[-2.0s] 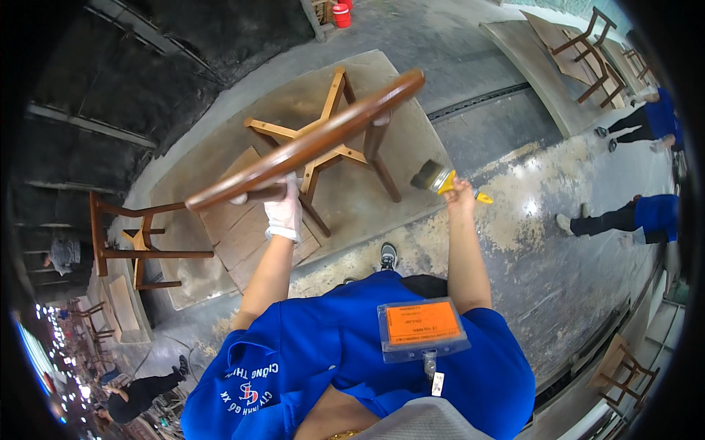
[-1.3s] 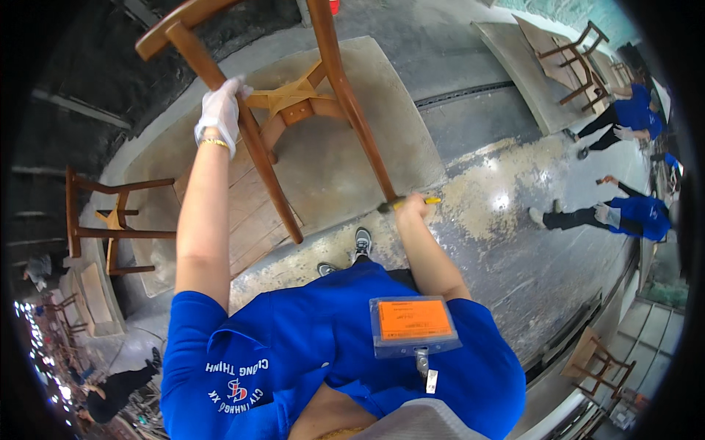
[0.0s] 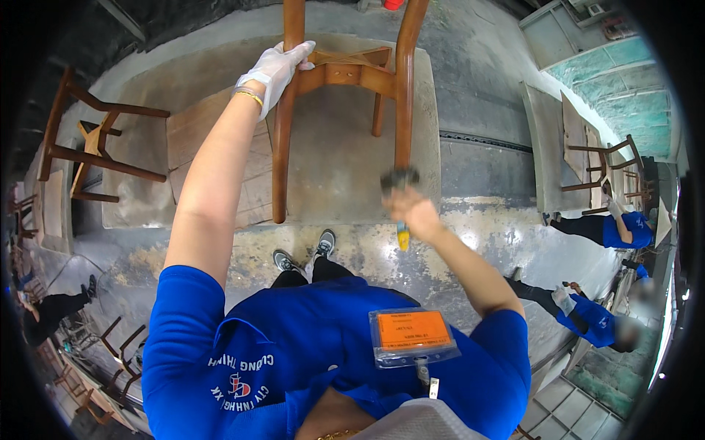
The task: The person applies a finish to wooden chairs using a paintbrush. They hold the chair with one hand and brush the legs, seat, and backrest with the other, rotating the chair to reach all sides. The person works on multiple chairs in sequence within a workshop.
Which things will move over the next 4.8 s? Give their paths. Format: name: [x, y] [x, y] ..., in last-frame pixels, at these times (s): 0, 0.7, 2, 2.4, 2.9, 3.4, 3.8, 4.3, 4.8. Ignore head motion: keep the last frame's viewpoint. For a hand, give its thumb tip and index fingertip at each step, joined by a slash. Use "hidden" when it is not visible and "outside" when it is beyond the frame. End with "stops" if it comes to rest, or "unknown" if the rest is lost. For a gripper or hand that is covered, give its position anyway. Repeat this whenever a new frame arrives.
yellow-handled paintbrush: [401, 203] [403, 229] [299, 209] [308, 135] [319, 105] [361, 0] [334, 176] [375, 108] [400, 126]
wooden chair frame with curved backrest: [344, 68] [352, 67] [352, 69] [348, 71] [353, 70] [361, 72] [377, 66] [400, 67] [410, 84]
left hand: [312, 45]/[303, 58] [321, 42]/[314, 59] [293, 20]/[330, 55] [293, 18]/[328, 59] [299, 21]/[335, 54] [295, 27]/[340, 59] [310, 20]/[332, 51] [326, 23]/[324, 45] [350, 57]/[344, 70]
right hand: [401, 206]/[398, 210] [399, 238]/[395, 238] [297, 219]/[285, 211] [305, 161]/[302, 158] [315, 133]/[314, 136] [366, 28]/[363, 27] [335, 182]/[345, 186] [371, 111]/[382, 117] [383, 130]/[384, 138]

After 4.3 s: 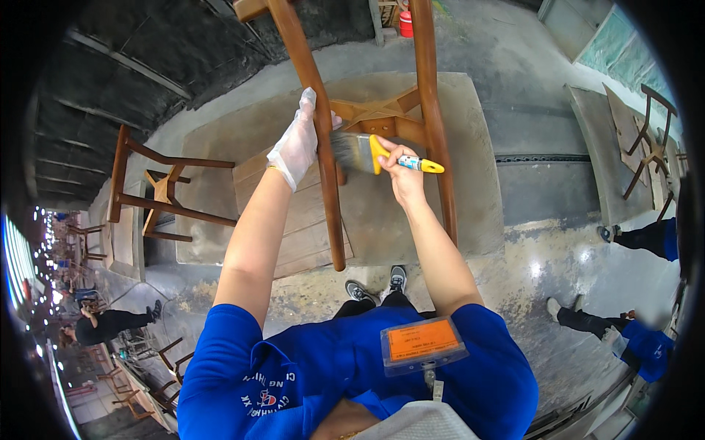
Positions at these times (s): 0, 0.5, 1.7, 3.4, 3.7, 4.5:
yellow-handled paintbrush: [380, 155] [403, 168] [472, 340] [389, 238] [389, 225] [413, 258]
wooden chair frame with curved backrest: [377, 117] [383, 133] [431, 204] [447, 174] stops
left hand: [310, 92]/[326, 106] [339, 117]/[346, 126] [393, 225]/[392, 217] [304, 291]/[302, 290] [282, 312]/[282, 310] [279, 348]/[282, 348]
right hand: [379, 158]/[387, 162] [389, 174]/[389, 182] [479, 335]/[478, 336] [383, 252]/[386, 257] [381, 231]/[382, 236] [399, 259]/[404, 257]

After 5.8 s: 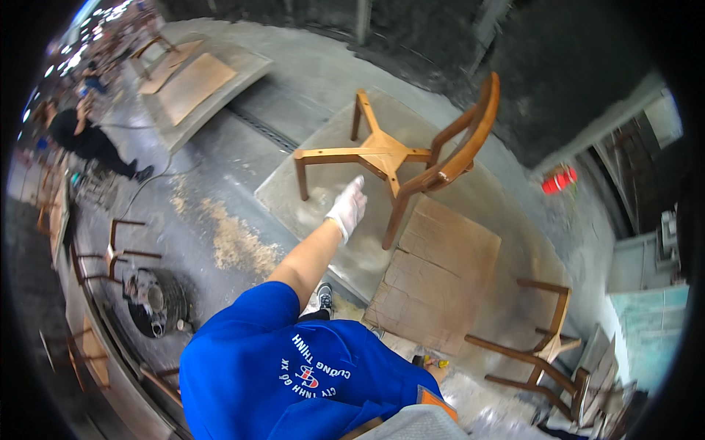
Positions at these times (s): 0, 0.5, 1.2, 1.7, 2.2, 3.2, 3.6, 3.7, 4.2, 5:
yellow-handled paintbrush: [432, 362] [382, 420] [397, 402] [388, 422] [555, 349] [561, 333] [544, 313] [563, 332] [560, 350] [529, 321]
wooden chair frame with curved backrest: [383, 154] [390, 156] [464, 198] [466, 232] [509, 267] stops
left hand: [359, 181]/[358, 186] [362, 145]/[371, 147] [449, 163]/[452, 171] [469, 199]/[473, 215] [360, 223]/[352, 226] [296, 318]/[294, 319] [305, 309]/[301, 311] [301, 306]/[296, 310] [297, 295]/[293, 296] [317, 276]/[315, 278]
right hand: [431, 362]/[432, 359] [376, 414]/[376, 414] [402, 398]/[398, 400] [393, 418]/[393, 420] [548, 354]/[549, 347] [544, 333]/[543, 324] [528, 312]/[526, 305] [545, 323]/[543, 316] [543, 347]/[541, 344] [512, 331]/[513, 339]

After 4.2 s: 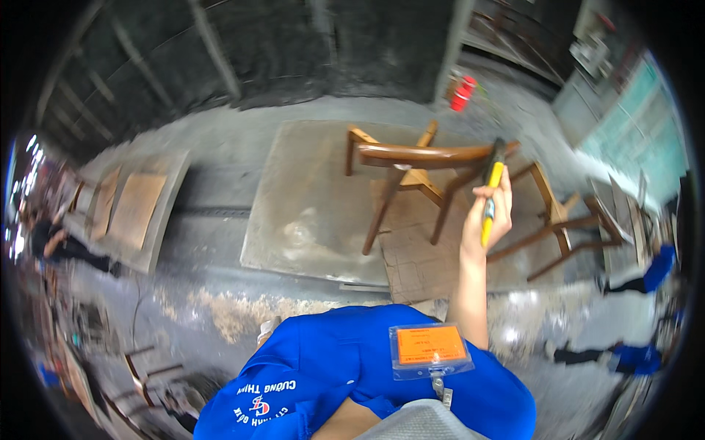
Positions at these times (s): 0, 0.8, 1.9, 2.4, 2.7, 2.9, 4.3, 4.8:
yellow-handled paintbrush: [493, 181] [436, 183] [473, 206] [471, 211] [497, 190] [481, 207] [556, 136] [518, 185]
left hand: [279, 319]/[279, 323] [285, 293]/[286, 296] [314, 297]/[314, 299] [313, 299]/[309, 299] [304, 311]/[300, 310] [301, 307]/[298, 307] [317, 294]/[317, 297] [314, 286]/[312, 289]
right hand: [474, 193]/[467, 192] [430, 204]/[435, 208] [476, 206]/[481, 210] [471, 206]/[477, 206] [497, 196]/[501, 199] [482, 203]/[488, 205] [544, 133]/[545, 136] [521, 193]/[529, 198]

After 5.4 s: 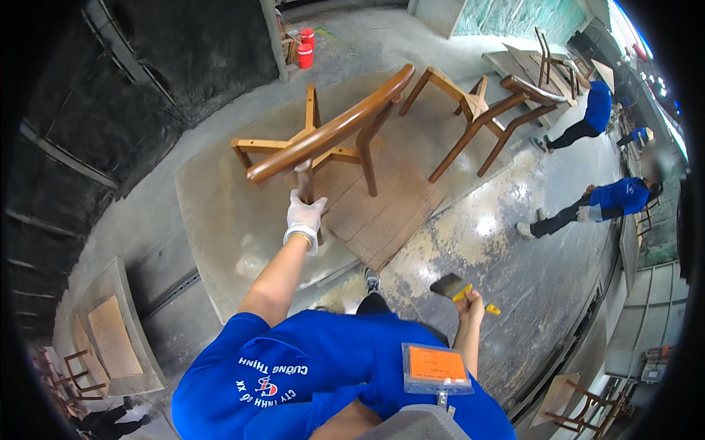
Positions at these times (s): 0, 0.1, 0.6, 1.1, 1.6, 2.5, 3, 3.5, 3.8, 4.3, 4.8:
yellow-handled paintbrush: [463, 293] [463, 291] [452, 216] [370, 144] [342, 98] [404, 177] [330, 101] [323, 94] [388, 168] [359, 121] [321, 67]
wooden chair frame with curved backrest: [312, 150] [314, 145] [313, 137] [308, 133] [294, 117] [289, 118] [276, 118] [276, 117] [281, 116] [293, 112] [302, 110]
left hand: [321, 199]/[301, 192] [319, 190]/[305, 189] [292, 183]/[279, 192] [281, 172]/[271, 182] [263, 144]/[254, 147] [266, 139]/[262, 141] [266, 133]/[262, 136] [266, 129]/[260, 132] [263, 130]/[257, 135] [258, 133]/[250, 137] [265, 138]/[260, 139]
right hand: [467, 292]/[472, 290] [468, 292]/[473, 289] [458, 215]/[462, 214] [378, 148]/[384, 144] [347, 107]/[353, 104] [410, 169]/[411, 166] [344, 110]/[337, 110] [342, 102]/[342, 102] [395, 177]/[381, 175] [372, 128]/[369, 128] [336, 81]/[336, 80]

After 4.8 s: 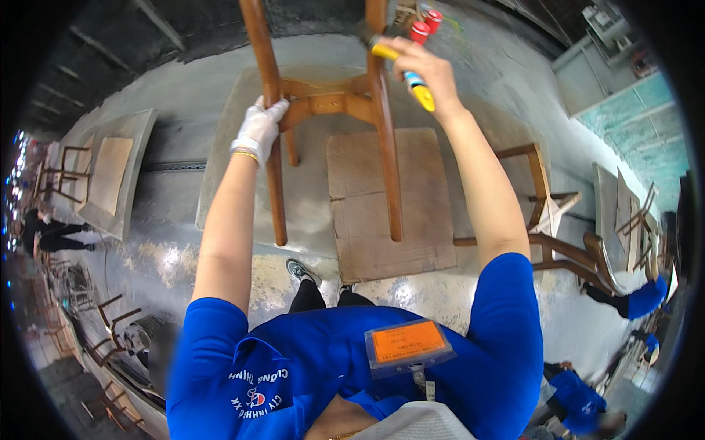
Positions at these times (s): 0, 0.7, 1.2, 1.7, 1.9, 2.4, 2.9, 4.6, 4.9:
yellow-handled paintbrush: [392, 57] [273, 76] [290, 125] [286, 185] [294, 58] [294, 115] [315, 214] [325, 262] [343, 191]
wooden chair frame with curved backrest: [326, 99] [317, 106] [326, 106] [333, 110] [337, 112] [329, 115] [341, 119] [367, 121] [383, 118]
left hand: [285, 102]/[285, 98] [242, 92]/[287, 98] [256, 72]/[292, 91] [271, 73]/[312, 96] [275, 75]/[318, 97] [279, 85]/[327, 104] [309, 99]/[321, 104] [349, 119]/[344, 122] [358, 116]/[350, 119]
right hand: [400, 84]/[400, 84] [283, 94]/[286, 97] [300, 147]/[300, 149] [297, 195]/[296, 198] [301, 75]/[303, 74] [305, 130]/[301, 128] [320, 228]/[319, 229] [330, 241]/[330, 249] [334, 199]/[339, 209]

